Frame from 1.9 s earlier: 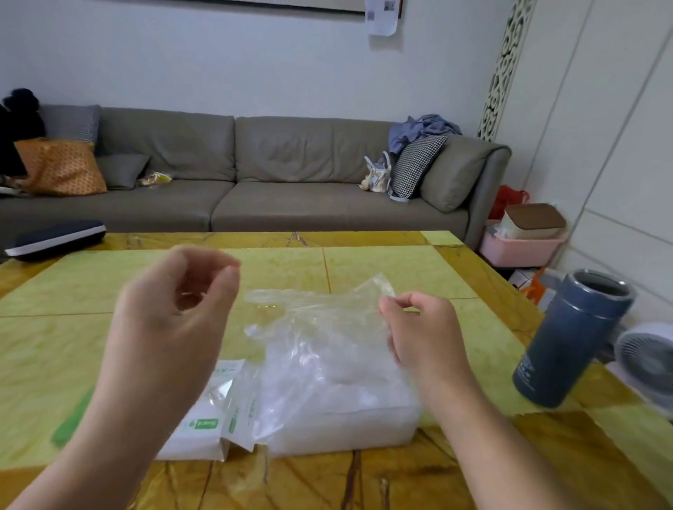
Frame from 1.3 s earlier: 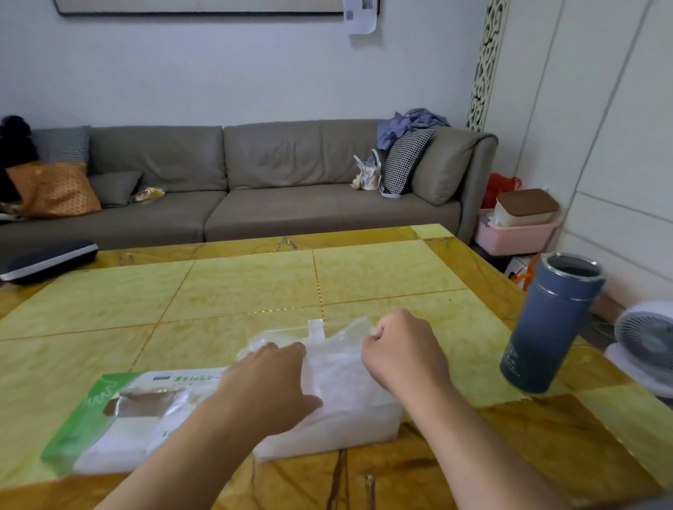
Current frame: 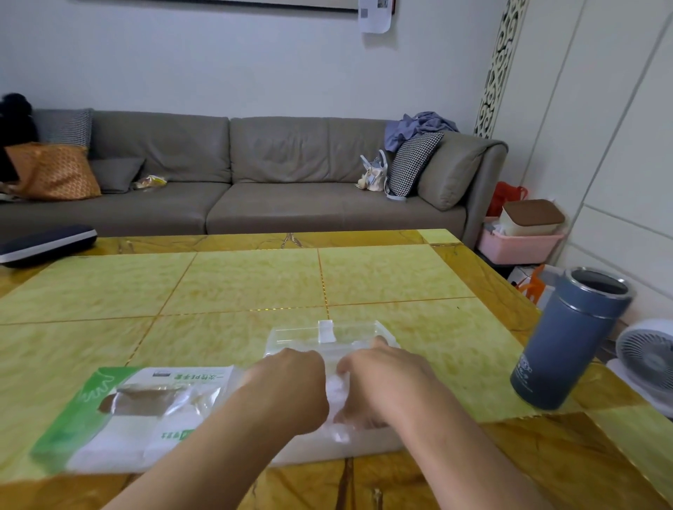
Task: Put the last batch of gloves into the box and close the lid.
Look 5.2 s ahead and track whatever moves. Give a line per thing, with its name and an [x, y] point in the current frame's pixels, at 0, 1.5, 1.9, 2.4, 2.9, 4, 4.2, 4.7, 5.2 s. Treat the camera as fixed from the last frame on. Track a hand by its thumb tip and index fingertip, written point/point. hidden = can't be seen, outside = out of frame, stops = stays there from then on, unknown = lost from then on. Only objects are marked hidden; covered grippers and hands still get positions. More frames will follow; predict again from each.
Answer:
clear disposable plastic glove: hidden hidden hidden hidden [150, 400] [145, 346] [173, 344] [242, 361] [287, 340]
green and white cardboard glove box: [142, 417] [142, 417] [142, 417] [142, 417] [140, 432] [137, 417] stops
left hand: [307, 389]/[304, 389] [321, 373]/[312, 372] [270, 323]/[275, 329] [194, 389]/[163, 418] [142, 352]/[156, 369] [122, 326]/[138, 339] [136, 320]/[179, 335] [210, 377]/[231, 370] [218, 356]/[232, 347]
right hand: [345, 418]/[345, 381] [380, 380]/[353, 371] [372, 343]/[352, 336] [274, 347]/[246, 339] [208, 416]/[177, 414] [243, 357]/[225, 361] [198, 344]/[230, 314] [299, 301]/[291, 326] [346, 287]/[338, 308]

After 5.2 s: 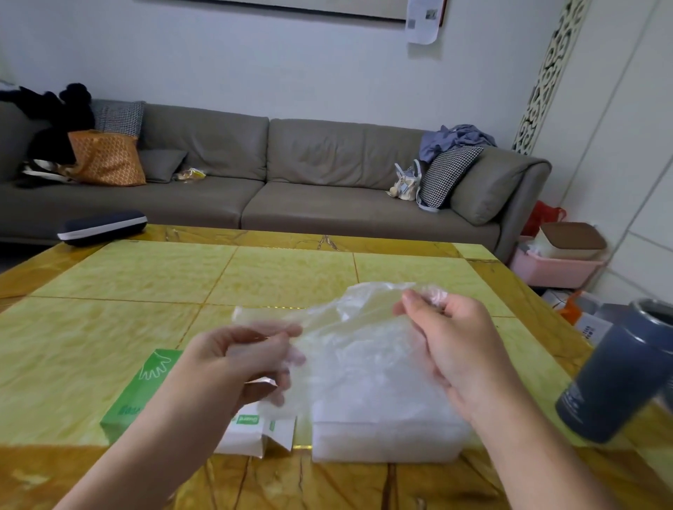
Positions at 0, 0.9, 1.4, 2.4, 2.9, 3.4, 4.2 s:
clear disposable plastic glove: [352, 342] [401, 379] [398, 388] [391, 408] [386, 404] [385, 392] hidden
left hand: [292, 350]/[301, 343] [409, 413]/[373, 364] [380, 405]/[369, 375] [384, 370]/[389, 359] [366, 415]/[364, 399] [376, 397]/[374, 377] [195, 355]/[202, 359]
right hand: [409, 296]/[399, 315] [435, 343]/[452, 361] [423, 346]/[424, 352] [403, 432]/[385, 391] [407, 434]/[380, 381] [420, 406]/[375, 361] [391, 388]/[394, 372]

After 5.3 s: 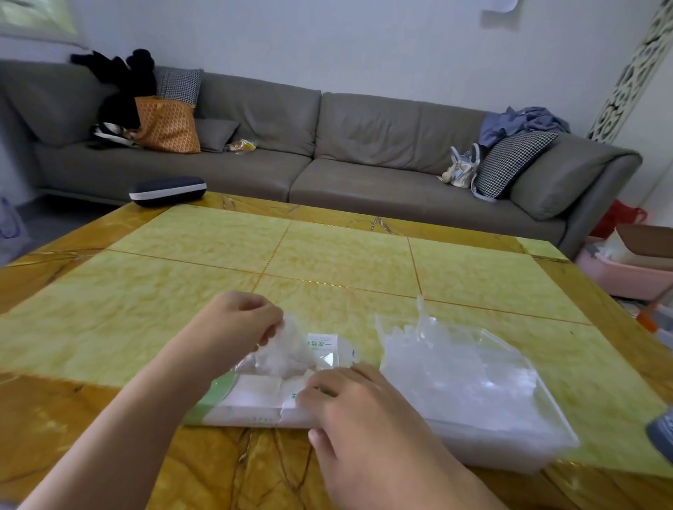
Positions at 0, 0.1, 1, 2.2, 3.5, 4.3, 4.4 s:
clear disposable plastic glove: [284, 349] [293, 319] [378, 381] [479, 380] [484, 420] [461, 400] [463, 400]
green and white cardboard glove box: [268, 389] [267, 390] [238, 368] stops
left hand: [276, 314]/[281, 335] [269, 286]/[280, 306] [367, 293]/[379, 332] [484, 419]/[452, 365] [484, 370]/[497, 363] [437, 390]/[437, 383] [437, 380]/[444, 370]
right hand: [312, 419]/[298, 400] [309, 418]/[296, 397] [410, 309]/[419, 332] [513, 355]/[514, 336] [477, 435]/[459, 386] [484, 423]/[451, 371] [489, 421]/[453, 371]

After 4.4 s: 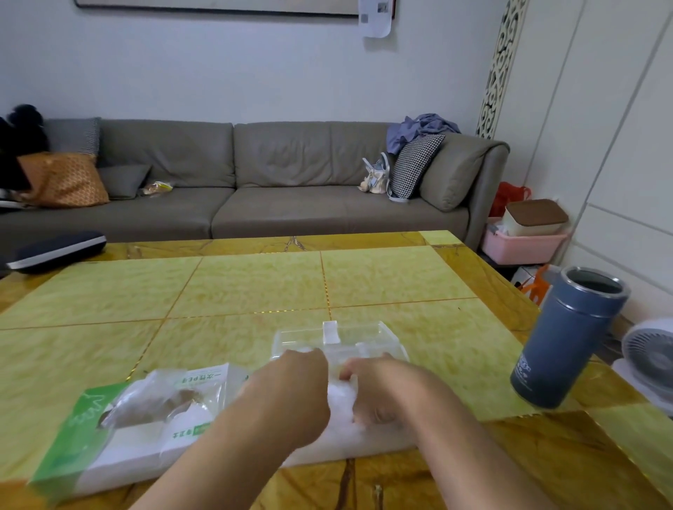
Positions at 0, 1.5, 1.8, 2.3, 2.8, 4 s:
clear disposable plastic glove: [147, 396] [147, 396] [152, 379] [159, 347] [227, 380] [265, 369]
left hand: [308, 386]/[317, 374] [266, 358]/[276, 340] [158, 385]/[143, 356] [98, 327]/[116, 324] [154, 356]/[178, 332] [168, 342]/[190, 359]
right hand: [366, 410]/[341, 371] [356, 318]/[352, 339] [226, 407]/[191, 381] [213, 432]/[180, 439] [247, 324]/[254, 304] [307, 317]/[309, 342]

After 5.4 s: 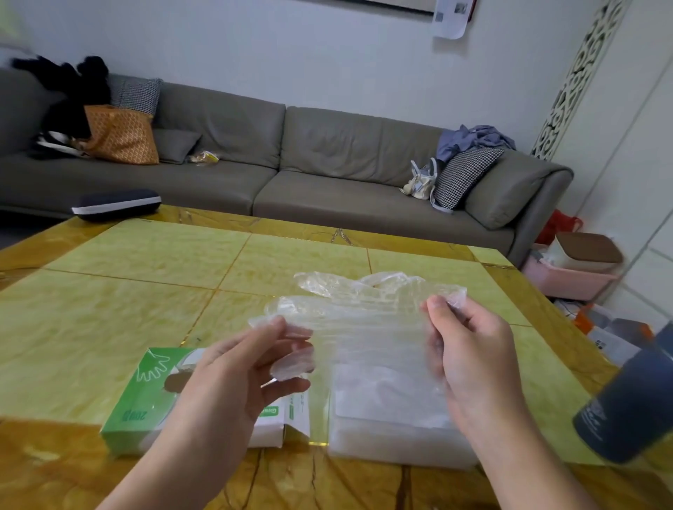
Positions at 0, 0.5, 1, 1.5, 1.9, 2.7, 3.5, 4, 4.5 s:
clear disposable plastic glove: [363, 326] [363, 329] [304, 397] [314, 394] [316, 394] [375, 371] [414, 379] [424, 386] [411, 389]
left hand: [287, 323]/[308, 337] [250, 312]/[246, 334] [277, 330]/[286, 329] [276, 332]/[283, 339] [263, 318]/[280, 337] [310, 362]/[313, 372] [416, 398]/[408, 360] [412, 410]/[402, 371] [411, 407]/[408, 359]
right hand: [436, 300]/[422, 320] [431, 296]/[421, 321] [347, 334]/[339, 358] [355, 336]/[348, 359] [358, 336]/[351, 360] [447, 300]/[422, 324] [460, 340]/[478, 367] [468, 331]/[477, 337] [427, 409]/[405, 362]

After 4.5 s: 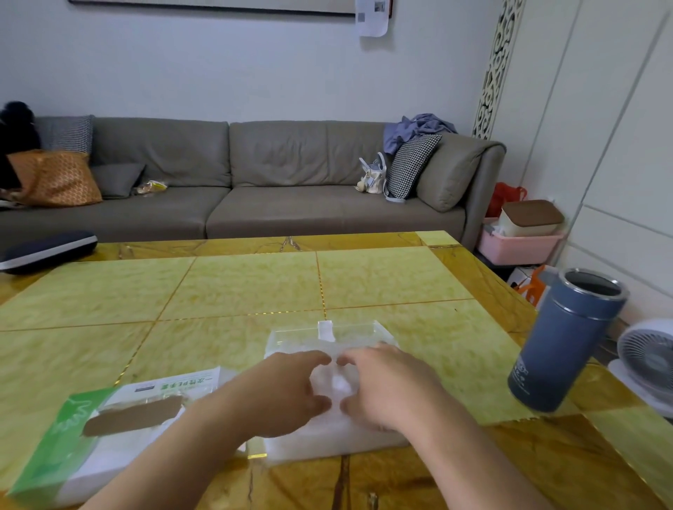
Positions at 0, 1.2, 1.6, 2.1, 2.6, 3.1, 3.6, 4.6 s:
clear disposable plastic glove: [339, 384] [334, 393] [338, 394] [328, 394] [325, 389] [329, 385] [276, 386] [276, 386]
green and white cardboard glove box: [128, 433] [128, 433] [128, 433] [128, 433] [128, 433] [128, 433] [141, 437] [125, 419]
left hand: [334, 402]/[335, 354] [304, 386]/[306, 373] [300, 389]/[314, 383] [294, 397]/[300, 381] [305, 408]/[301, 419] [318, 408]/[311, 416] [182, 374]/[159, 398] [167, 401]/[162, 401]
right hand: [352, 400]/[333, 358] [351, 412]/[345, 388] [349, 412]/[346, 387] [354, 409]/[340, 378] [343, 403]/[334, 365] [364, 364]/[342, 359] [347, 331]/[335, 352] [381, 314]/[369, 327]

